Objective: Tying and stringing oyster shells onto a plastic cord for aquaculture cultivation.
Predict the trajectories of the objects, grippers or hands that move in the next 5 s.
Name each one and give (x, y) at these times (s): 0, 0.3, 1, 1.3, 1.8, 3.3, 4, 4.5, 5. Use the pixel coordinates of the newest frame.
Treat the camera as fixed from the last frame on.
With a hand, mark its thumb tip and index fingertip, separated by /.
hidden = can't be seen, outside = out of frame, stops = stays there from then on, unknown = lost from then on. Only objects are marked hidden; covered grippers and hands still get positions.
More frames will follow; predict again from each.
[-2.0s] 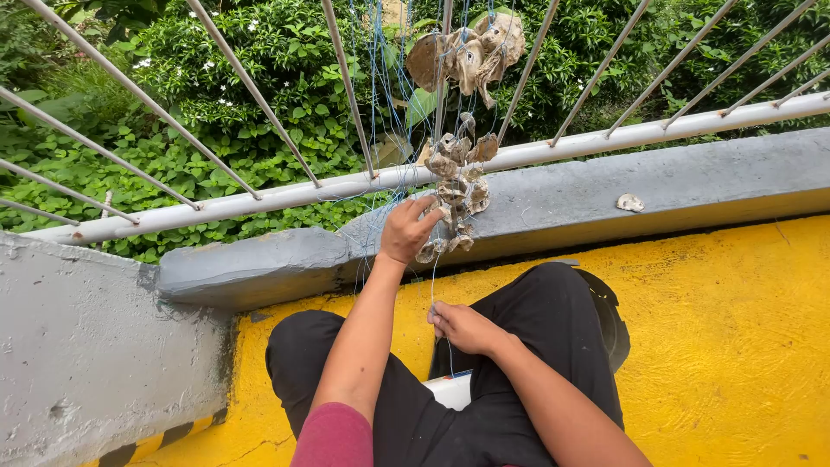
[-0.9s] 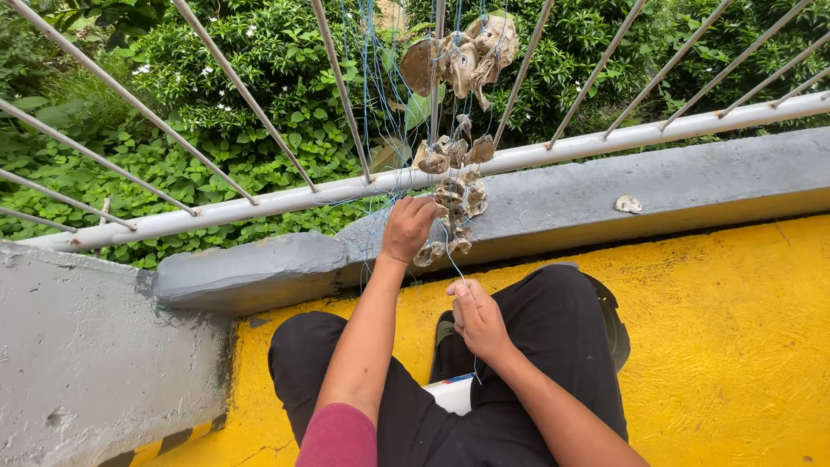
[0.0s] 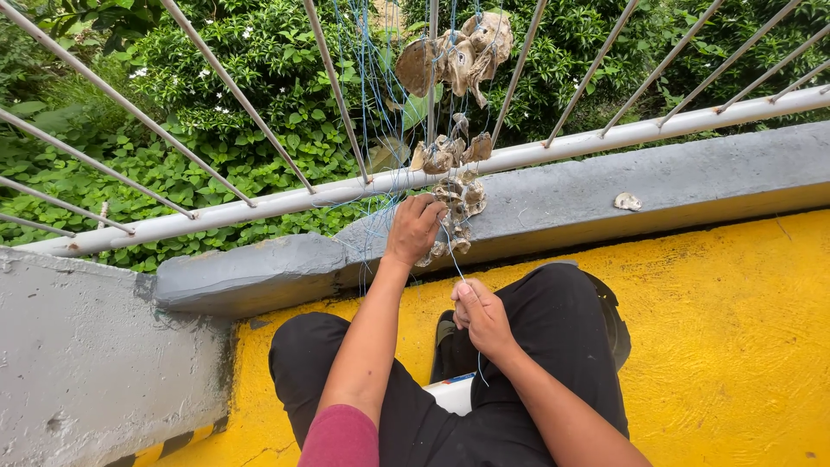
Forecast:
blue plastic cord: (455, 263) (452, 263) (451, 264) (451, 264) (451, 264) (489, 269) (484, 273) (478, 238) (452, 239)
oyster shell: (444, 211) (444, 211) (444, 211) (444, 211) (444, 210) (442, 214) (444, 215) (447, 237) (457, 262)
left hand: (444, 214)/(442, 206) (446, 217)/(444, 207) (444, 217)/(442, 207) (444, 217)/(443, 206) (442, 216)/(441, 205) (444, 213)/(439, 207) (444, 213)/(440, 209) (443, 233)/(444, 228) (454, 259)/(455, 253)
right hand: (465, 287)/(455, 299) (460, 288)/(450, 299) (459, 291)/(459, 311) (459, 291)/(459, 311) (459, 290)/(459, 310) (527, 306)/(521, 327) (520, 312)/(514, 332) (520, 256)/(523, 253) (461, 232)/(455, 227)

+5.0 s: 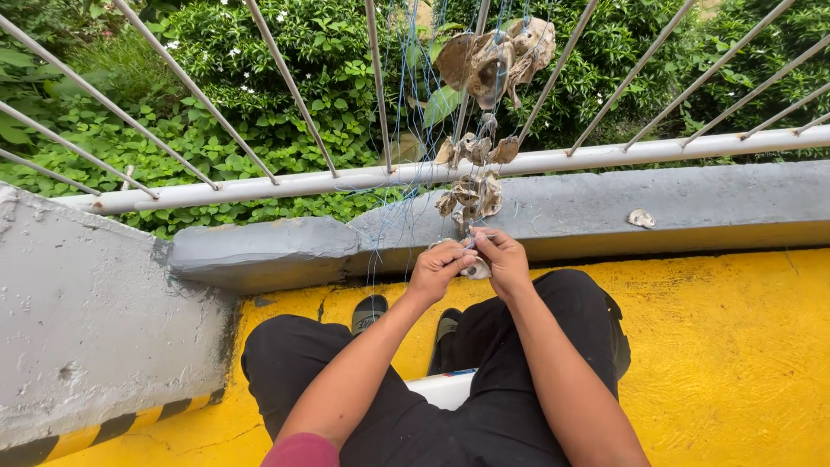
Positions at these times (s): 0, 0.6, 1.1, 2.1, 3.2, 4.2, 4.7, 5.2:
blue plastic cord: (471, 244) (476, 241) (473, 245) (449, 273) (463, 233) (464, 236) stops
oyster shell: (475, 267) (471, 268) (466, 255) (457, 232) (461, 226) stops
left hand: (472, 264)/(474, 258) (467, 260)/(468, 256) (465, 258)/(467, 253) (454, 233)/(451, 217) (460, 223)/(468, 217) (449, 224)/(465, 213) (448, 215)/(465, 206) (453, 211)/(463, 204)
right hand: (480, 239)/(474, 233) (481, 237)/(479, 222) (466, 255)/(469, 230) (458, 314)/(452, 305) (467, 234)/(468, 232) (462, 245)/(461, 260) (453, 253)/(453, 270) (452, 249)/(449, 266)

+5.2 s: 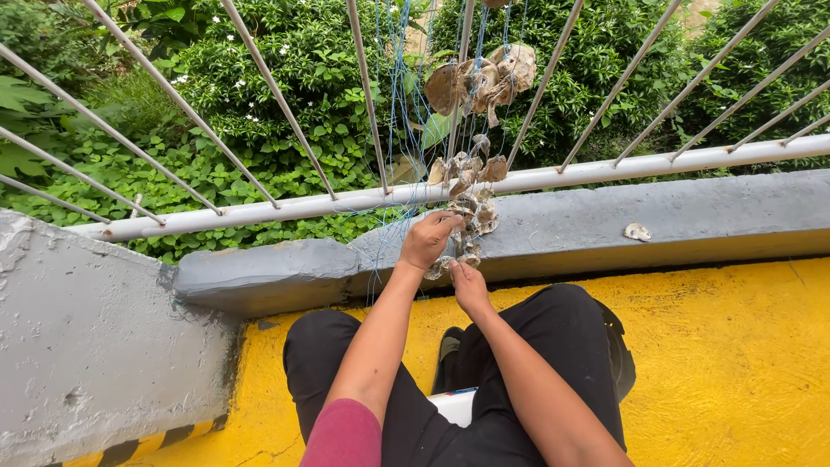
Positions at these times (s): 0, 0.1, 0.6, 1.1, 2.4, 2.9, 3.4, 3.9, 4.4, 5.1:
blue plastic cord: (456, 249) (456, 249) (455, 253) (453, 251) (440, 274) (436, 280) (434, 280) stops
gray bucket of shells: (621, 353) (621, 353) (621, 353) (621, 353) (582, 341) (578, 329) stops
left hand: (450, 223)/(460, 216) (450, 223)/(460, 216) (455, 225)/(463, 215) (456, 222)/(460, 214) (448, 280)/(446, 279) (448, 292)/(443, 293) (446, 296)/(440, 296) stops
right hand: (452, 260)/(450, 277) (453, 260)/(450, 276) (452, 261)/(451, 276) (450, 261)/(449, 277) (581, 288)/(581, 292) (564, 335)/(568, 311) (574, 314)/(576, 318) (533, 330)/(540, 300) (546, 324)/(543, 315) (548, 311)/(551, 313)

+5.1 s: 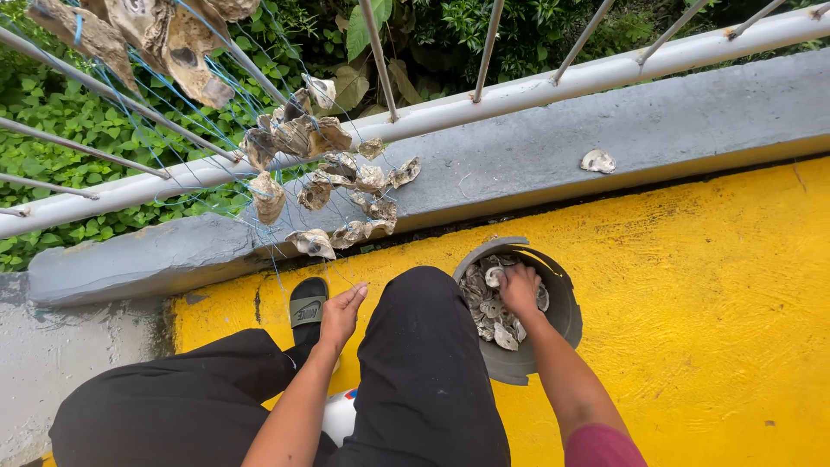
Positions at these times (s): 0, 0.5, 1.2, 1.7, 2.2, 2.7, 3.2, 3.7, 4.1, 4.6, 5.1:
right hand: (498, 274)/(504, 274) (517, 279)/(508, 280) (529, 293)/(541, 291) (511, 300)/(539, 308) (539, 292)/(529, 302) (536, 303)/(538, 297) (525, 296)/(546, 310) (532, 303)/(537, 309) (521, 311)/(543, 305) (517, 297)/(512, 299) (528, 294)/(526, 287)

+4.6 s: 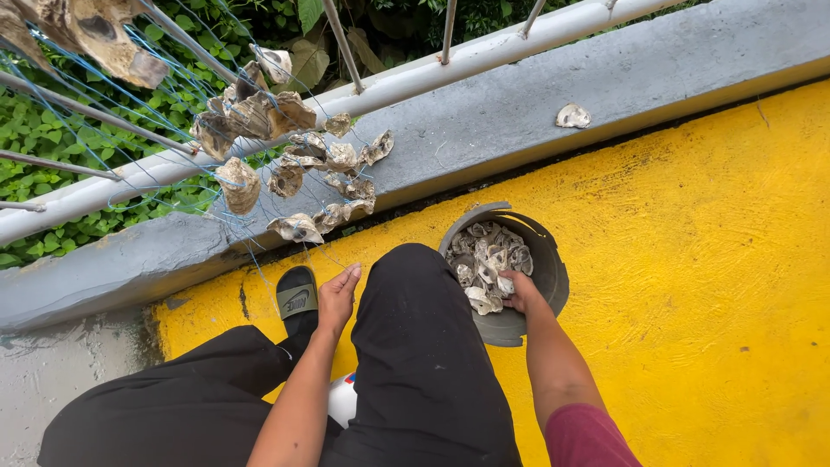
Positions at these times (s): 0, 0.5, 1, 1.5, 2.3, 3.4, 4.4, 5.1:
blue plastic cord: (336, 259) (335, 261) (333, 264) (347, 258) (283, 268) (271, 270) (274, 269) (285, 261)
pale oyster shell: (504, 284) (511, 271) (519, 263) (499, 229) (356, 272) (325, 291) (332, 285) (324, 294)
left hand: (359, 272)/(357, 266) (358, 272)/(357, 267) (357, 274)/(356, 268) (366, 293)/(363, 291) (314, 273)/(320, 266) (304, 273)/(305, 267) (301, 270)/(324, 258) (323, 270)/(335, 259)
right hand: (501, 271)/(495, 273) (511, 267)/(508, 260) (538, 251)/(526, 253) (522, 220)/(507, 216) (340, 296)/(351, 259) (308, 316)/(319, 280) (299, 321)/(332, 273) (315, 300)/(318, 296)

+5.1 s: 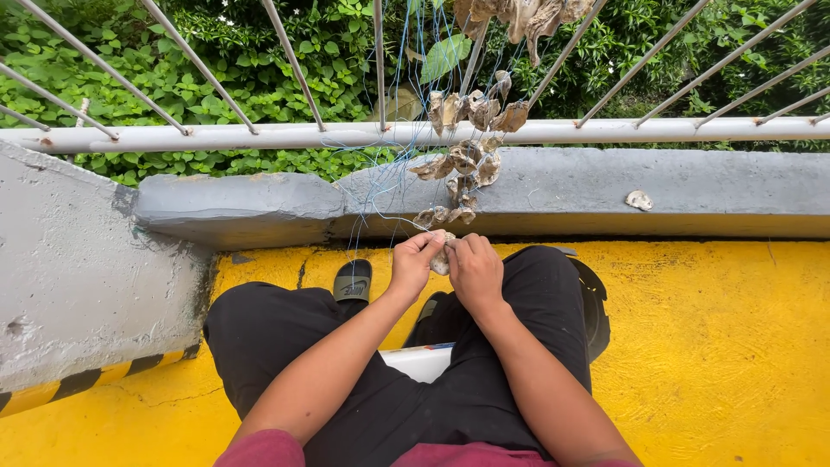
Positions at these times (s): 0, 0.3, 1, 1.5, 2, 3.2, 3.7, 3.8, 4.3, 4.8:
blue plastic cord: (409, 222) (411, 219) (437, 240) (444, 256) (454, 253) (458, 245) (455, 237) (454, 237) (448, 223) (452, 229)
pale oyster shell: (442, 252) (443, 254) (440, 243) (438, 237) (440, 221) (446, 226) (438, 215) stops
left hand: (439, 237)/(446, 233) (444, 239)/(445, 231) (449, 268)/(456, 254) (435, 247)/(448, 238) (447, 237)/(450, 223) (449, 231)/(452, 222) (445, 224)/(447, 217) (444, 224)/(448, 216) (445, 232)/(452, 221) (440, 225)/(443, 218)
right hand: (447, 248)/(451, 246) (452, 248)/(455, 247) (455, 260)/(456, 271) (450, 272)/(449, 277) (460, 258)/(456, 264) (463, 249)/(457, 256) (464, 246)/(459, 251) (463, 246)/(458, 251) (448, 233)/(452, 220) (462, 232)/(462, 233)

